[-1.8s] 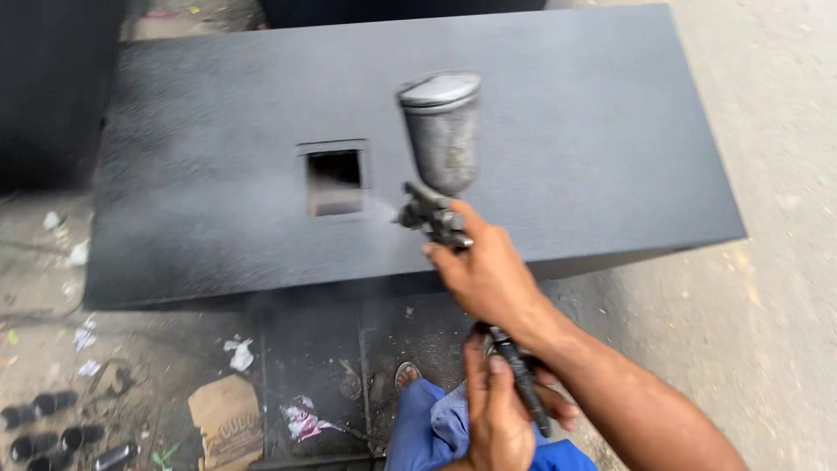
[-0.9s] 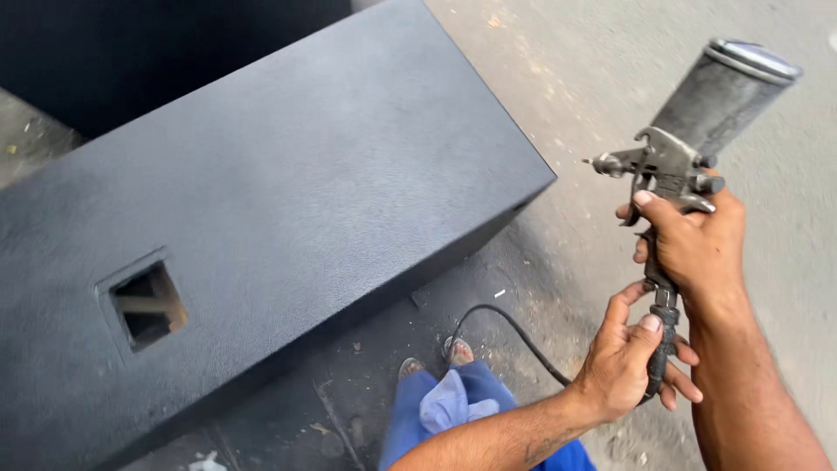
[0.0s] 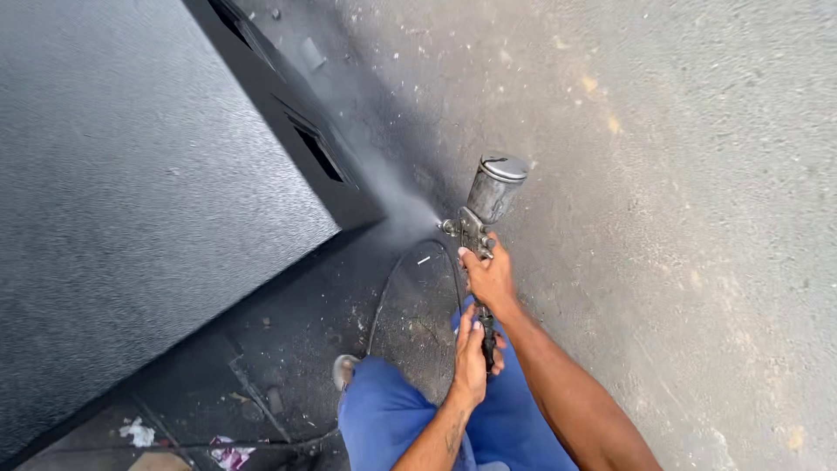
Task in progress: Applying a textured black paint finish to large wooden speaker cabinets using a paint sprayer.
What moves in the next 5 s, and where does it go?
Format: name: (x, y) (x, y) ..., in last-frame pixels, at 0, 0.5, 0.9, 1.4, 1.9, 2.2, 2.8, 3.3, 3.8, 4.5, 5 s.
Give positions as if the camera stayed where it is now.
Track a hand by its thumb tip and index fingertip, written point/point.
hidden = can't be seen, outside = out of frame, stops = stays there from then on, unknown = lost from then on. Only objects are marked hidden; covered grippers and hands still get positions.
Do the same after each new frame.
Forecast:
metal paint spray gun with cup: (476, 225) (463, 228) (434, 217) (398, 104) (346, 18) (373, 52) (429, 153) (366, 24) (357, 3) (438, 161) (371, 51)
black air hose: (489, 351) (506, 342) (365, 311) (456, 196) (456, 87) (479, 75) (481, 190) (469, 51) (462, 40) (393, 263) (485, 63)
left hand: (478, 323)/(478, 304) (489, 315)/(491, 297) (503, 265)/(497, 251) (473, 139)/(466, 133) (408, 62)/(403, 50) (444, 68)/(436, 67) (490, 118)/(483, 114) (441, 46)/(428, 46) (436, 34)/(422, 31) (506, 121)/(493, 114) (466, 62)/(447, 57)
right hand: (463, 251)/(470, 246) (458, 253)/(462, 232) (446, 238)/(436, 217) (416, 121)/(400, 105) (355, 38)/(342, 19) (389, 64)/(371, 50) (451, 147)/(428, 151) (387, 40)/(369, 26) (375, 19)/(361, 2) (462, 151)/(436, 155) (394, 65)/(373, 52)

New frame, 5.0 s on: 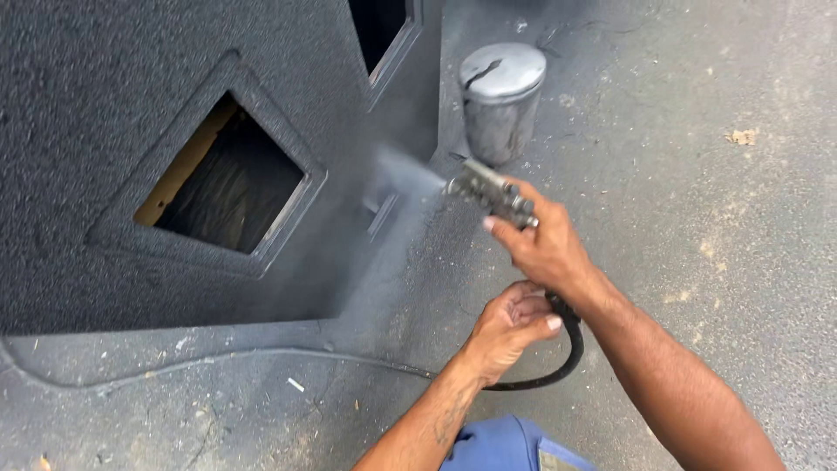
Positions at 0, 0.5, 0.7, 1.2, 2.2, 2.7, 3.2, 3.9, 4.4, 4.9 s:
metal paint spray gun with cup: (490, 183) (543, 84) (519, 154) (365, 375) (565, 12) (434, 293) (359, 221) outside (578, 142) (279, 408)
black air hose: (574, 351) (565, 292) (588, 332) (139, 390) (571, 270) (598, 454) (597, 368) (597, 264) (648, 434) outside
left hand: (557, 323)/(551, 289) (582, 253)/(554, 207) (570, 323)/(561, 263) (528, 431)/(552, 369) (592, 239)/(560, 174) (554, 453)/(574, 391) unknown
right hand: (490, 223)/(491, 186) (528, 122)/(547, 79) (513, 200)/(522, 157) (404, 428)/(377, 363) (541, 68)/(562, 15) (458, 374)/(444, 295) (403, 326)/(379, 230) outside (550, 248)/(581, 156) outside/(333, 388)

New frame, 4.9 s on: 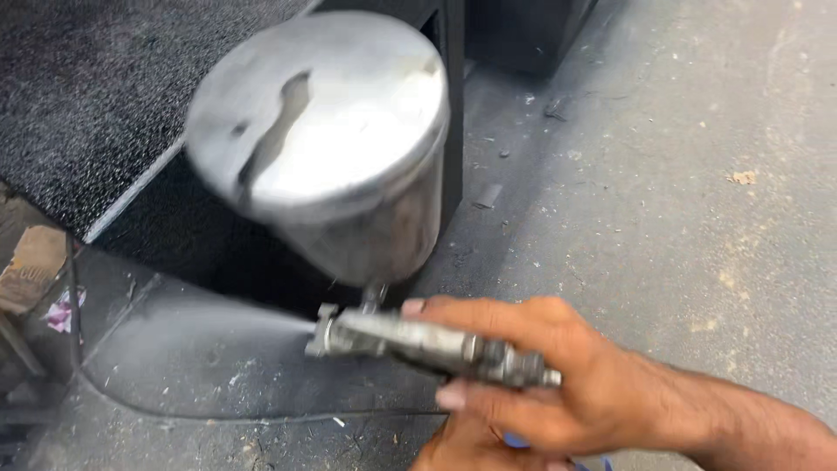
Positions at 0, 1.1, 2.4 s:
metal paint spray gun with cup: (392, 321) (590, 24) outside
black air hose: (249, 420) (423, 375) (745, 52)
left hand: (557, 452)/(536, 321) (781, 361)/(660, 259) outside
right hand: (451, 393)/(421, 307) (576, 108)/(599, 41) outside

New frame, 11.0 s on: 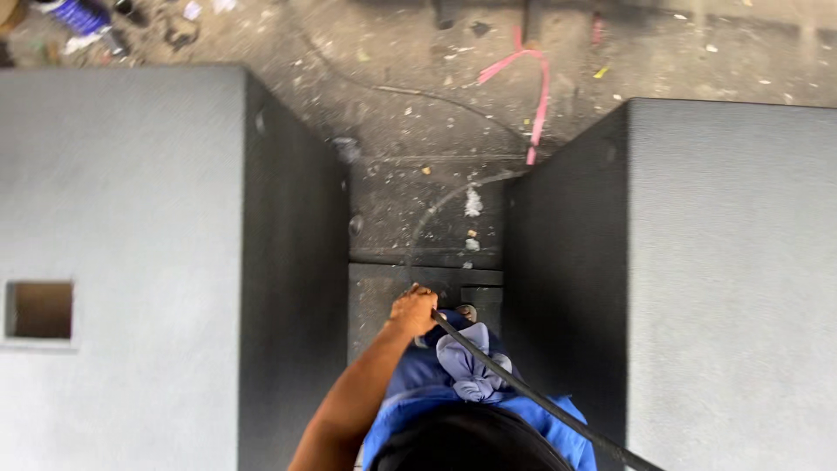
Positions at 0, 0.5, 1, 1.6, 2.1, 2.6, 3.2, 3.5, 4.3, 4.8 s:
metal paint spray gun with cup: hidden hidden hidden outside outside outside (323, 343) (333, 169) (325, 290) outside
black air hose: (477, 353) (431, 359) (444, 440) outside outside outside (480, 418) (464, 315) (475, 380) outside
left hand: (436, 318)/(432, 311) (389, 330)/(383, 332) (417, 447)/(415, 434) outside outside outside (433, 376)/(435, 354) (413, 246)/(422, 238) (439, 347)/(429, 316) outside

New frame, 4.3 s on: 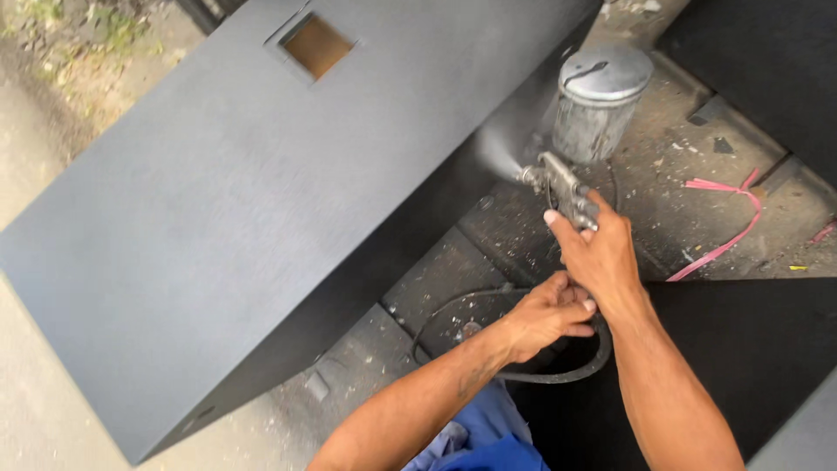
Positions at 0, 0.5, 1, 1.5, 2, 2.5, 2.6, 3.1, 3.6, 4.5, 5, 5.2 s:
metal paint spray gun with cup: (565, 179) (346, 401) outside (296, 436) (493, 267) (636, 121) (652, 100) (580, 179) (402, 352) (279, 438) (423, 325) (482, 274)
black air hose: (596, 360) (417, 380) (324, 433) (376, 385) (519, 419) (593, 303) (597, 278) (580, 334) (352, 390) (346, 390) (396, 364) (424, 337)
left hand: (595, 306)/(594, 280) outside/(437, 464) outside outside (530, 383)/(535, 364) (614, 244)/(618, 221) (621, 223)/(625, 199) (594, 291)/(594, 264) (455, 466)/(464, 411) outside (469, 430)/(475, 400) (513, 379)/(517, 348)
right hand: (553, 219)/(572, 199) (343, 446)/(357, 404) outside (301, 470)/(304, 426) (489, 302)/(497, 277) (615, 147)/(630, 133) (626, 125)/(643, 116) (566, 206)/(580, 193) (398, 388)/(407, 351) (286, 470)/(286, 436) (424, 355)/(429, 325) (481, 303)/(485, 280)

